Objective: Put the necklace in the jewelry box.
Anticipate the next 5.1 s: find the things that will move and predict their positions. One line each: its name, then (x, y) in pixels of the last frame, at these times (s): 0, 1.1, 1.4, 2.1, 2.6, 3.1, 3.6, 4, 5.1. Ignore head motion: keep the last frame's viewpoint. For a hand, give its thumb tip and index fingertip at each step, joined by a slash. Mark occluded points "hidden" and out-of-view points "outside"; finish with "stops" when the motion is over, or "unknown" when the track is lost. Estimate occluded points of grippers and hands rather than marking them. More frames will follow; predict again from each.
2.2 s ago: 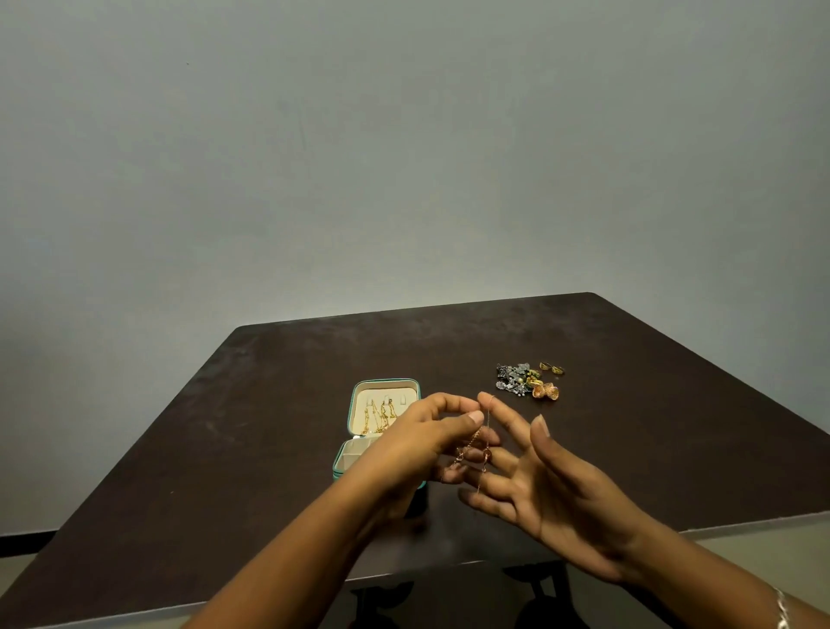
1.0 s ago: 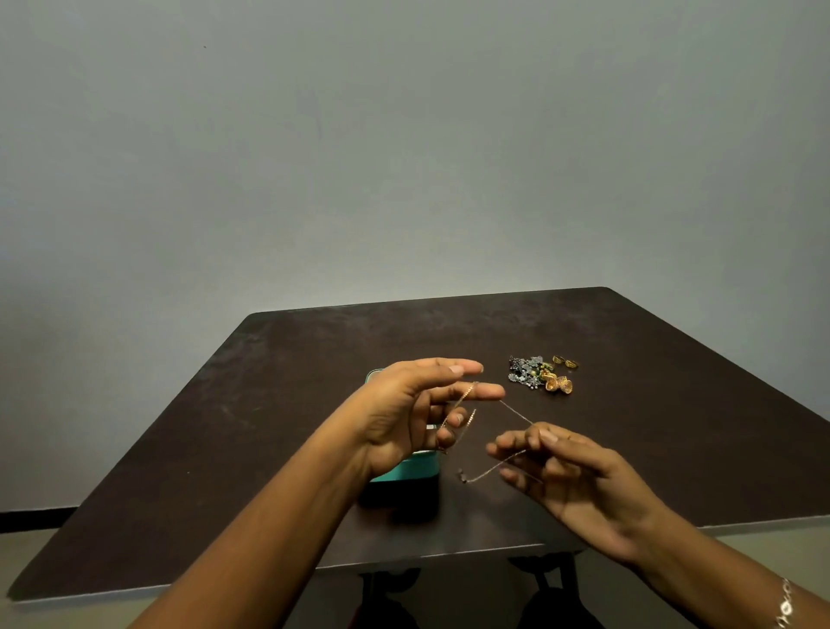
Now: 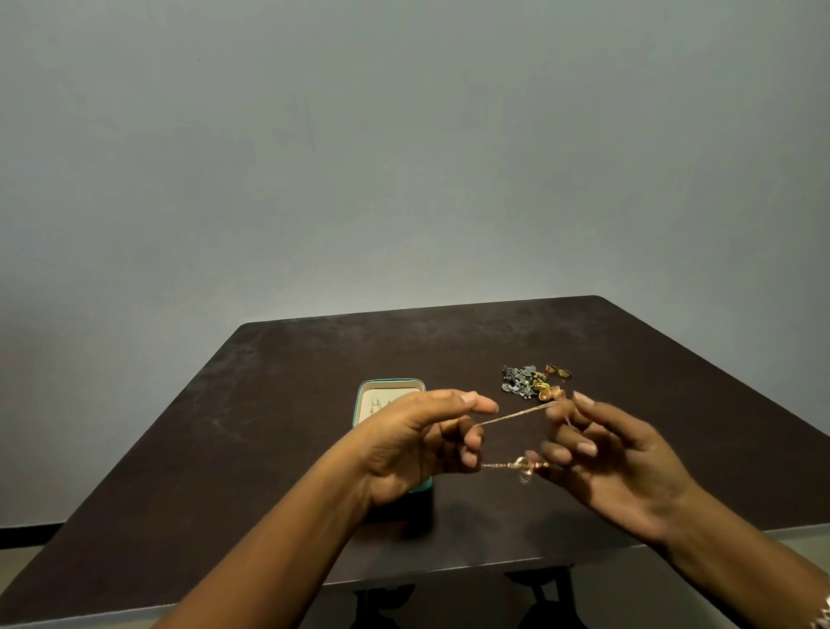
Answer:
thin gold pendant necklace: (519, 447) (502, 404) (444, 384) (407, 399) (398, 406) (401, 413) (401, 411) (418, 402) (418, 402)
teal jewelry box: (389, 425) (389, 425) (375, 435) (366, 437) (365, 435) (368, 437) (373, 435) (373, 436) (397, 433)
left hand: (482, 400)/(501, 409) (349, 408)/(341, 412) (364, 420)/(357, 410) (359, 418)/(364, 403) (355, 405)/(364, 405) (355, 404)/(365, 405) (355, 405)/(366, 400) (352, 404)/(362, 397) (361, 422)/(362, 406)
right hand: (586, 413)/(547, 425) (472, 345)/(471, 358) (436, 340)/(436, 352) (386, 359)/(383, 368) (389, 363)/(388, 367) (405, 387)/(402, 373) (402, 374)/(404, 358) (419, 366)/(414, 361) (426, 406)/(416, 377)

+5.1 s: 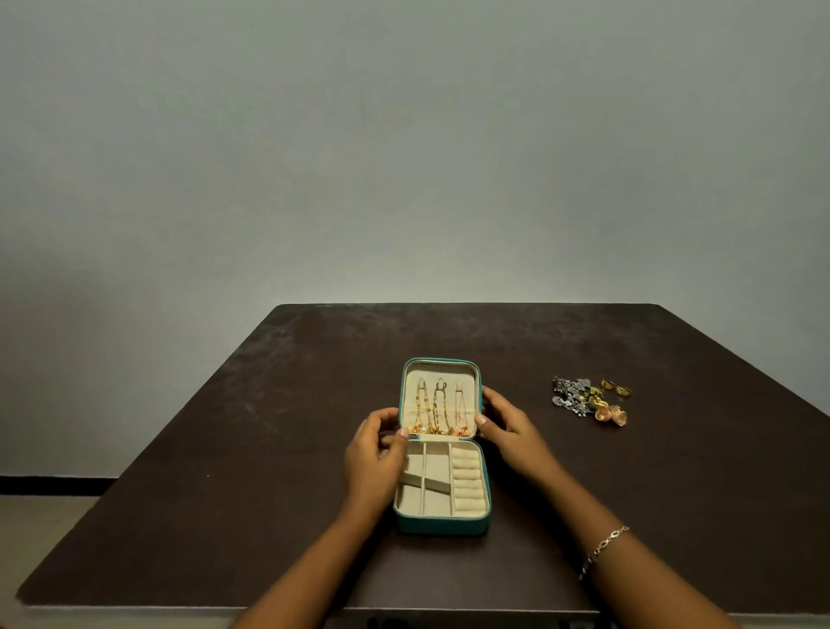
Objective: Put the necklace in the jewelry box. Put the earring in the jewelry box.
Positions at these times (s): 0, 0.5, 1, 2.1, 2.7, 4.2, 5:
gold ring: (622, 392) (622, 392) (622, 391) (444, 460) (444, 459) (474, 452) (473, 454)
left hand: (401, 427)/(403, 410) (409, 422)/(411, 414) (427, 443)/(429, 425) (439, 461)/(447, 449) (442, 464)/(441, 455) (436, 456)/(442, 449) (436, 455)/(441, 448)
right hand: (472, 416)/(463, 384) (602, 427)/(590, 412) (634, 391)/(628, 378) (449, 457)/(444, 461) (448, 461)/(442, 454) (496, 449)/(474, 440) (477, 458)/(475, 456)

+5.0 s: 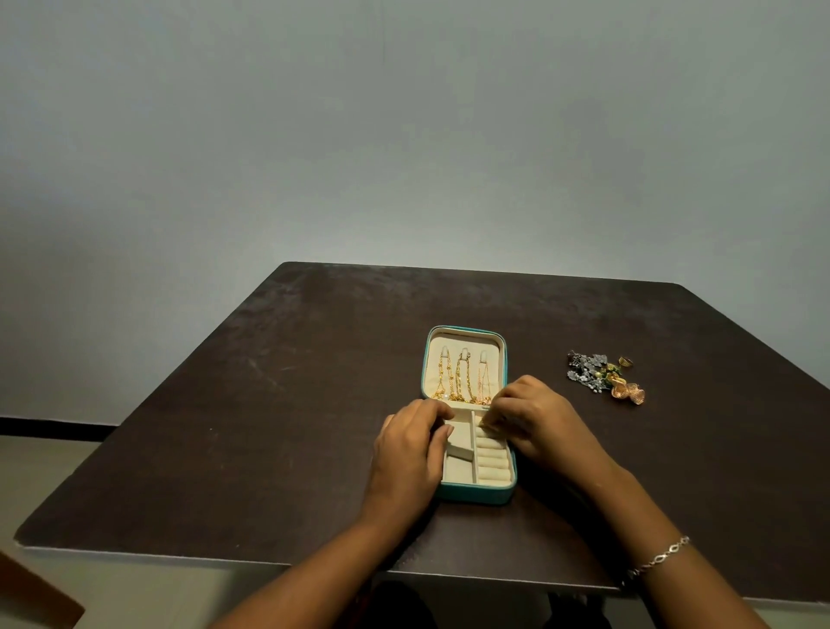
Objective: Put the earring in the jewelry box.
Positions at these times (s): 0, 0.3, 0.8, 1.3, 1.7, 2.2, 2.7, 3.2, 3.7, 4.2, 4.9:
gold ring: (625, 362) (625, 362) (625, 362) (630, 364) (634, 356) (465, 445) (467, 440) (483, 423) (489, 431) (489, 438) (487, 432)
left hand: (448, 422)/(453, 415) (446, 424)/(454, 418) (451, 421)/(455, 423) (453, 424)/(457, 426) (457, 428)/(457, 429) (463, 441)/(473, 416) (460, 439)/(453, 441) (462, 435)/(458, 429) stops
right hand: (489, 428)/(487, 425) (549, 392)/(542, 384) (650, 370)/(633, 356) (631, 364)/(626, 368) (640, 363)/(634, 361) (474, 438)/(467, 442) (471, 437)/(467, 428) (489, 419)/(483, 415) (490, 429)/(487, 423) (522, 429)/(494, 432) (498, 431)/(488, 426)

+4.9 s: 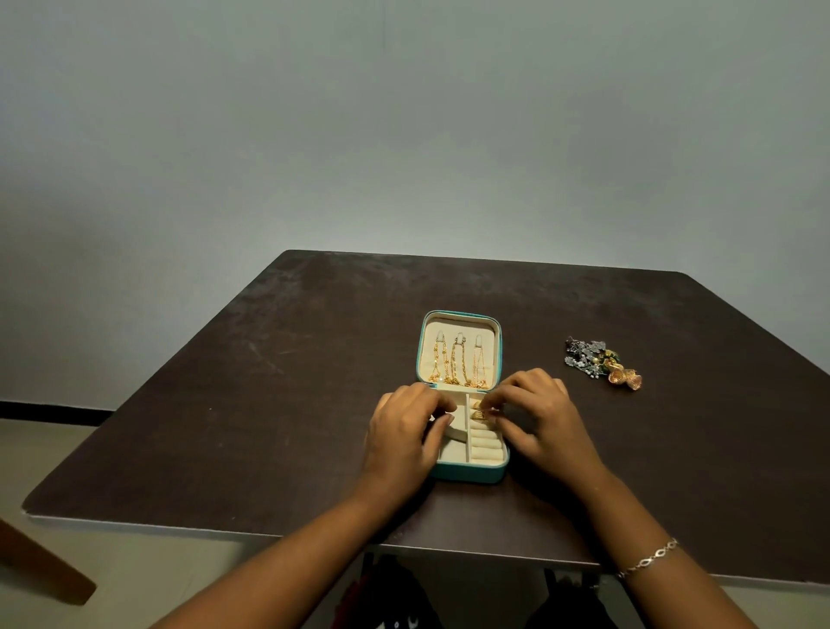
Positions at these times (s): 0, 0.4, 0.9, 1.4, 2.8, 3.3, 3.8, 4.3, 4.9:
gold ring: hidden hidden hidden (610, 357) (600, 341) (465, 419) (468, 422) (484, 425) (480, 427)
right hand: (491, 413)/(482, 409) (485, 414)/(479, 409) (496, 405)/(482, 400) (638, 342)/(628, 338) (600, 345)/(597, 346) (478, 415)/(463, 414) (476, 419)/(468, 413) (493, 421)/(486, 411) (495, 427)/(477, 422)

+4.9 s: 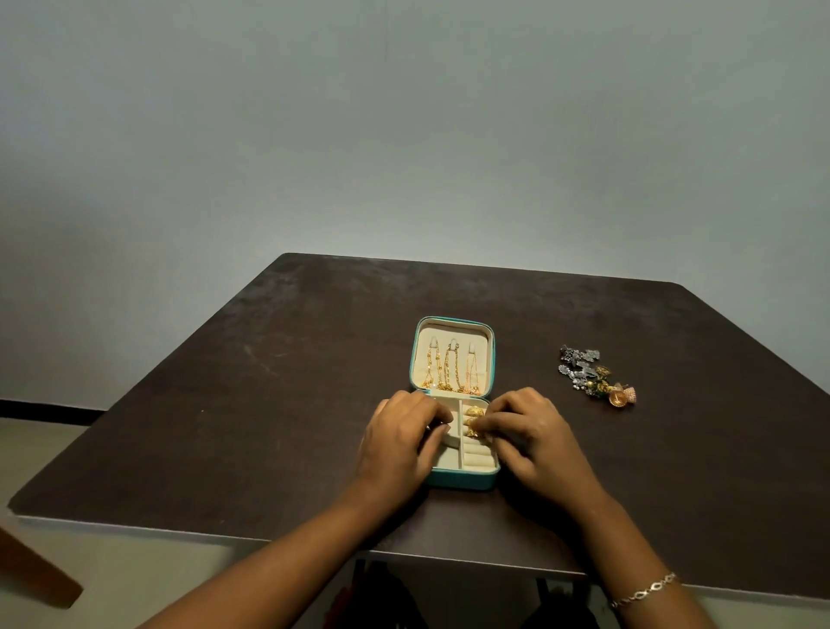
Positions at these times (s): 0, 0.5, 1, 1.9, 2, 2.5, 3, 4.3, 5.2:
gold ring: (603, 371) (603, 371) (603, 371) (605, 368) (605, 368) (520, 394) (457, 427) (473, 438) (473, 440)
right hand: (487, 431)/(469, 426) (479, 429)/(473, 421) (512, 434)/(484, 432) (599, 368)/(597, 368) (598, 369)/(599, 371) (519, 397)/(516, 396) (468, 426)/(460, 426) (474, 438)/(469, 431) (519, 447)/(481, 441)

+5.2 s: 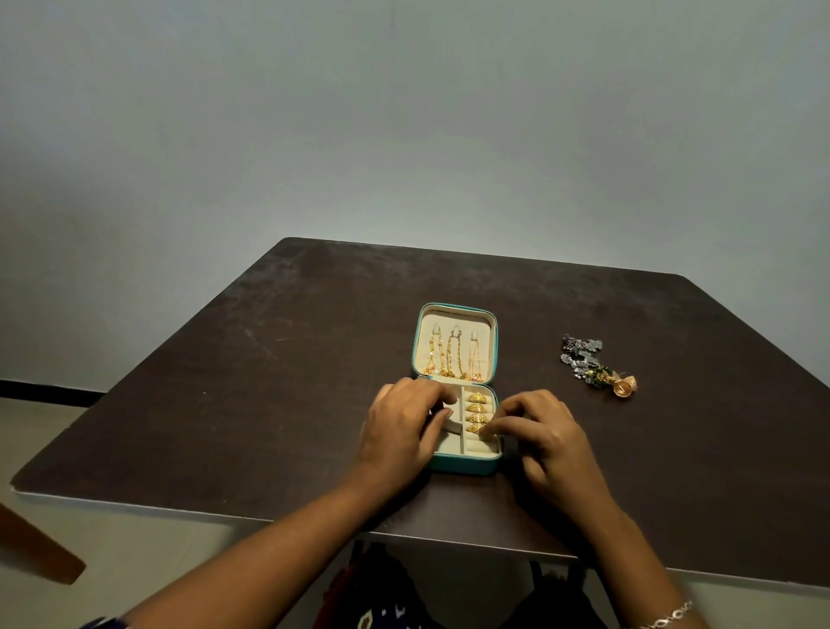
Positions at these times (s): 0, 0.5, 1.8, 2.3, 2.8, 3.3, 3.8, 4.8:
silver ring: hidden hidden hidden (578, 393) (578, 393) (579, 391) (580, 383) (481, 432)
gold flower earring: (600, 377) (600, 377) (600, 377) (615, 382) (612, 395) (610, 408) (608, 419) (608, 419)
right hand: (522, 436)/(484, 429) (594, 389)/(582, 382) (598, 398)/(567, 378) (609, 380)/(602, 375) (582, 388)/(582, 386) (578, 395)/(580, 388) (588, 389)/(582, 377) (494, 433)/(479, 425)

